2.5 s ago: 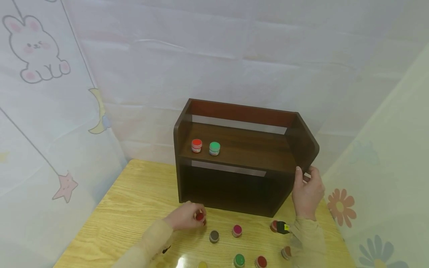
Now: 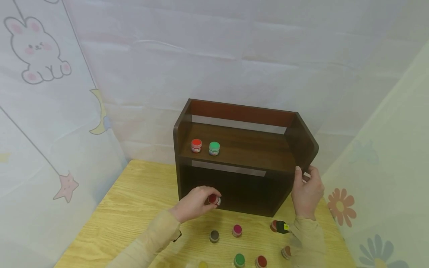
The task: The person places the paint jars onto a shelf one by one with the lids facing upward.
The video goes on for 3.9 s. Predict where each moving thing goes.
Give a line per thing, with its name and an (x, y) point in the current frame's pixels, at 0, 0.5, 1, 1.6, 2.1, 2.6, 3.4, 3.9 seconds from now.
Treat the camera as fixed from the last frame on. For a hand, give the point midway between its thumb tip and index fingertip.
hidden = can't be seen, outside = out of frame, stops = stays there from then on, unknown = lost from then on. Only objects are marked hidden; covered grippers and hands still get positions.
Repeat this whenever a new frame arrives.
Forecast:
dark red paint jar: (214, 199) (216, 198) (217, 195) (222, 188) (230, 174) (228, 159) (230, 153) (230, 153)
left hand: (223, 203) (224, 202) (227, 200) (233, 195) (239, 177) (236, 165) (237, 156) (237, 154)

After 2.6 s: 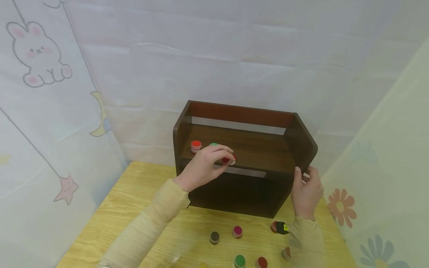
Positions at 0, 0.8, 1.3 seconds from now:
left hand: (236, 165) (236, 157) (236, 155)

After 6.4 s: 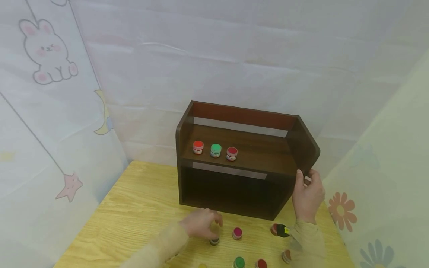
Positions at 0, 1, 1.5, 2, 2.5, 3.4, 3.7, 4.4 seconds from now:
gray-brown paint jar: (214, 240) (214, 238) (215, 239) (215, 235) (215, 214) (222, 201) (226, 198) (234, 185)
left hand: (224, 234) (220, 245) (220, 246) (220, 241) (223, 219) (229, 204) (234, 202) (243, 191)

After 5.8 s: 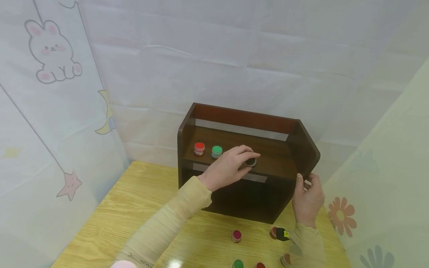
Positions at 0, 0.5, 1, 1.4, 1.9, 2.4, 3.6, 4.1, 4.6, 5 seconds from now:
left hand: (260, 163) (258, 162) (260, 161) (260, 161) (261, 160) (260, 160) (272, 170) (267, 185) (243, 192) (231, 211)

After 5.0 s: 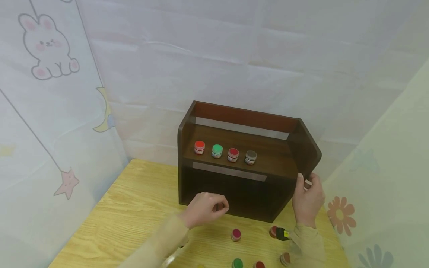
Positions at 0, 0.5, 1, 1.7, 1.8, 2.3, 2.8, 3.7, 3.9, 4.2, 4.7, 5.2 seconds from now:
yellow paint jar: hidden hidden hidden (200, 266) (201, 266) (203, 264) (206, 263) (220, 222) (226, 218) (232, 212) (248, 193) (258, 166)
left hand: (231, 211) (224, 242) (212, 266) outside outside outside outside (231, 228) (235, 224) (241, 217) (254, 196) (266, 169)

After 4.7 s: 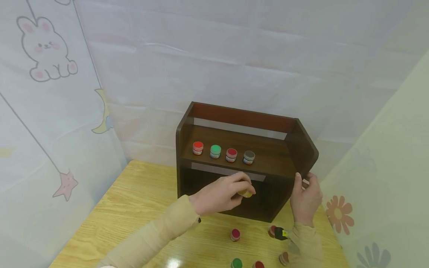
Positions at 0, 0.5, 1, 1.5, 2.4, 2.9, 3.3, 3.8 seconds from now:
yellow paint jar: (246, 193) (256, 166) (260, 160) (267, 159) stops
left hand: (252, 196) (264, 169) (268, 160) (275, 161) (274, 164) (274, 163) (279, 159) (276, 138)

